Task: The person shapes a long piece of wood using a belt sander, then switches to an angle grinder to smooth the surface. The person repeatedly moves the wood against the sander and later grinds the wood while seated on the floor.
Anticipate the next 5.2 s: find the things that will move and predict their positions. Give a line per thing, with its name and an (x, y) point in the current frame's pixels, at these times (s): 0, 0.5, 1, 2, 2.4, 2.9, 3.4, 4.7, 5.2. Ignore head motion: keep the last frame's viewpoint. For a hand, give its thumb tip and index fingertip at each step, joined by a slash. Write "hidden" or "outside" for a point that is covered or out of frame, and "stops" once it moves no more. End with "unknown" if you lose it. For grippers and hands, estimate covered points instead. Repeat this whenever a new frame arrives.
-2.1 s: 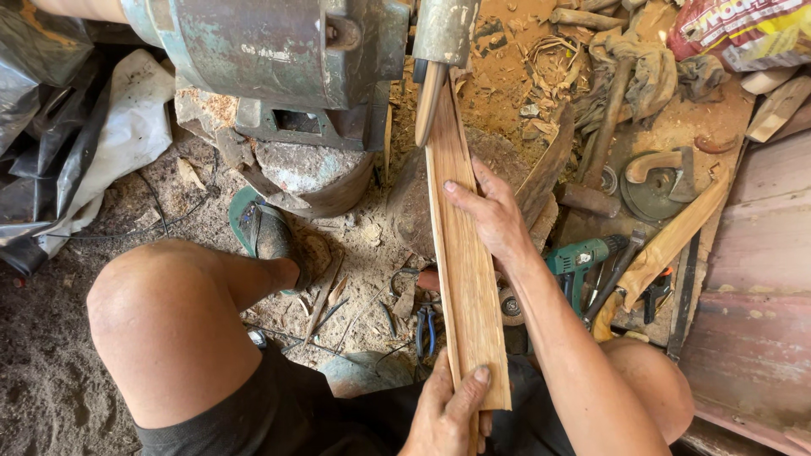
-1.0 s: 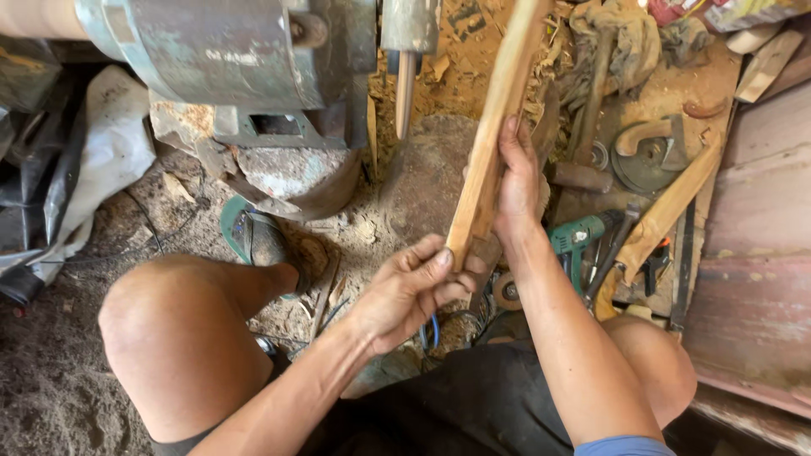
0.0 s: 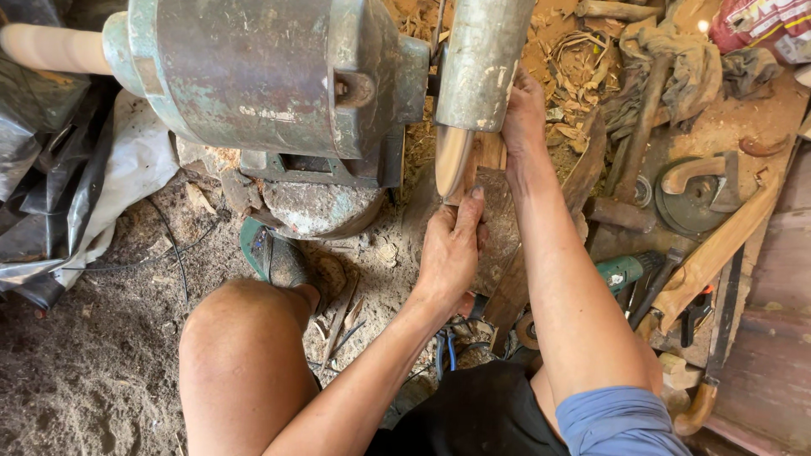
long carved wooden sheath half with raised rim: (488, 149) (481, 154) (479, 158) (474, 179) (595, 200) (717, 262) (615, 258) (596, 326) (572, 312)
left hand: (478, 192)/(483, 223) (473, 200)/(478, 231) (467, 216)/(469, 251) (455, 301)/(467, 333) (493, 377)/(475, 345) (504, 389)/(513, 359) (541, 393)/(541, 335) (573, 441)/(588, 413) (558, 397)/(587, 357)
right hand: (492, 78)/(483, 63) (490, 90)/(492, 66) (485, 110)/(495, 75) (470, 179)/(501, 152) (642, 219)/(559, 208) (810, 305)/(679, 212) (685, 271)/(577, 234) (606, 240)/(568, 225) (573, 222)/(549, 230)

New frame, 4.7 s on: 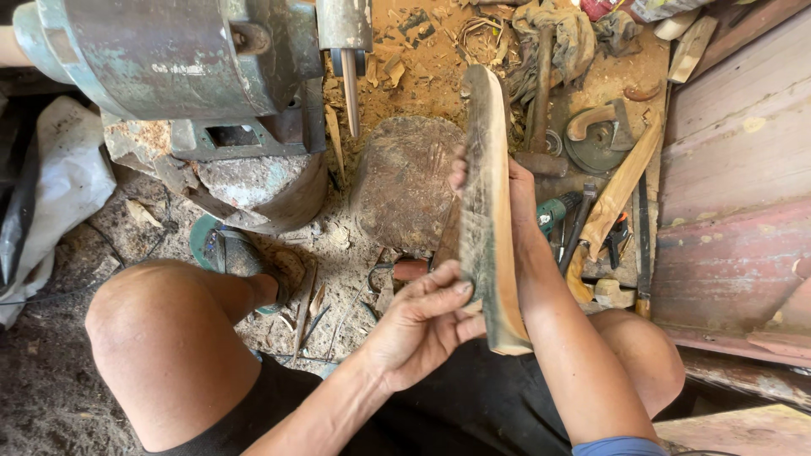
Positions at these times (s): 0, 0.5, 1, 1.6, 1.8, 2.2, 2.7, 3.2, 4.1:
long carved wooden sheath half with raised rim: (488, 203) (468, 195) (404, 121) (383, 105) (384, 108) (384, 136) (386, 173) (393, 200) (385, 147)
left hand: (466, 279)/(482, 263) (441, 235)/(471, 212) (409, 189)/(418, 198) (385, 160)/(396, 171) (388, 171)/(397, 180) (387, 202)/(397, 208) (393, 258)/(407, 256) (411, 302)/(423, 300) (387, 215)/(398, 221)
right hand: (495, 142)/(461, 135) (465, 131)/(449, 145) (395, 77)/(394, 62) (381, 62)/(384, 35) (378, 66)/(381, 41) (372, 91)/(385, 65) (372, 138)/(393, 119) (379, 169)/(400, 139) (374, 108)/(384, 86)

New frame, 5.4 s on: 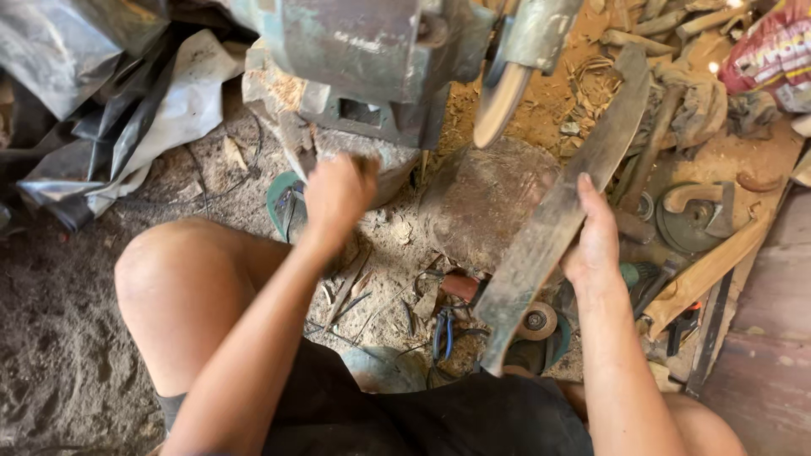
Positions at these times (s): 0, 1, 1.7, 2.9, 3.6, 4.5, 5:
long carved wooden sheath half with raised rim: (566, 203) (380, 168) (458, 216) stops
flat dark brown tapered wooden plank: hidden (524, 196) (647, 329) stops
orange and black angle grinder: (479, 294) (479, 294) (479, 294) (469, 311) (536, 397) outside (572, 428)
left hand: (380, 160)/(364, 200) (372, 257)/(363, 246) (420, 269)/(412, 265) (329, 123)/(241, 103) (539, 429)/(509, 341) (503, 435)/(532, 402) (431, 301)/(421, 283)
right hand: (578, 184)/(563, 181) (488, 255)/(484, 255) (511, 353)/(509, 351) (492, 321)/(481, 322) (565, 326)/(585, 295) (582, 344)/(564, 326) (531, 345)/(542, 330)

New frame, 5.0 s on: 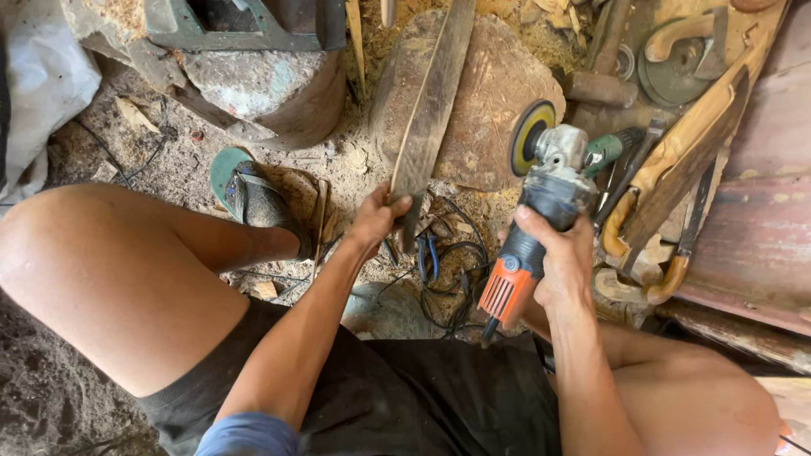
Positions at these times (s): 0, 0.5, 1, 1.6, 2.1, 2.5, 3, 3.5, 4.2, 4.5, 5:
long carved wooden sheath half with raised rim: (435, 101) (436, 106) (428, 108) (440, 95) (439, 99) (440, 100) (443, 96) (446, 99) (452, 86) (448, 78) (449, 79)
orange and black angle grinder: (539, 222) (487, 267) (437, 243) (374, 213) (361, 214) (365, 216) (374, 214) (396, 193) (383, 185) (403, 153) (407, 180)
left hand: (410, 199)/(397, 183) (408, 183)/(420, 175) (401, 182)/(409, 174) (405, 169)/(412, 165) (405, 166)/(413, 163) (405, 167)/(412, 164) (411, 167)/(416, 161) (413, 183)/(403, 178) (420, 178)/(412, 187) stops
right hand: (520, 216)/(532, 199) (478, 247)/(504, 207) (467, 242)/(495, 212) (450, 229)/(489, 205) (449, 234)/(484, 209) (447, 232)/(485, 208) (453, 228)/(491, 204) (457, 223)/(494, 202) stops

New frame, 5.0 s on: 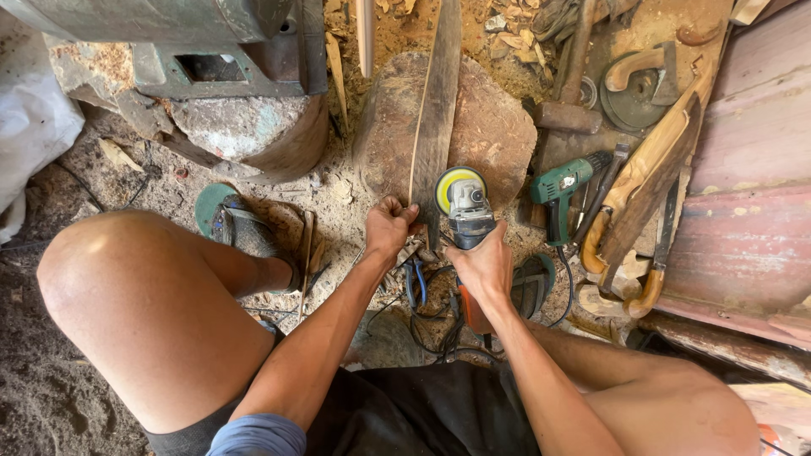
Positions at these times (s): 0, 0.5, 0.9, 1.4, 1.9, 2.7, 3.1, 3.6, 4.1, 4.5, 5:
orange and black angle grinder: (471, 236) (472, 236) (471, 235) (472, 235) (470, 233) (472, 231) (471, 231) (487, 230) (471, 230) stops
left hand: (415, 209)/(405, 214) (414, 209)/(409, 195) (414, 210)/(402, 190) (414, 209)/(406, 190) (414, 210)/(408, 191) (414, 212)/(410, 192) (412, 213)/(410, 192) (402, 215)/(403, 181) (417, 217)/(422, 170) (418, 219)/(419, 178) (418, 221)/(419, 178)

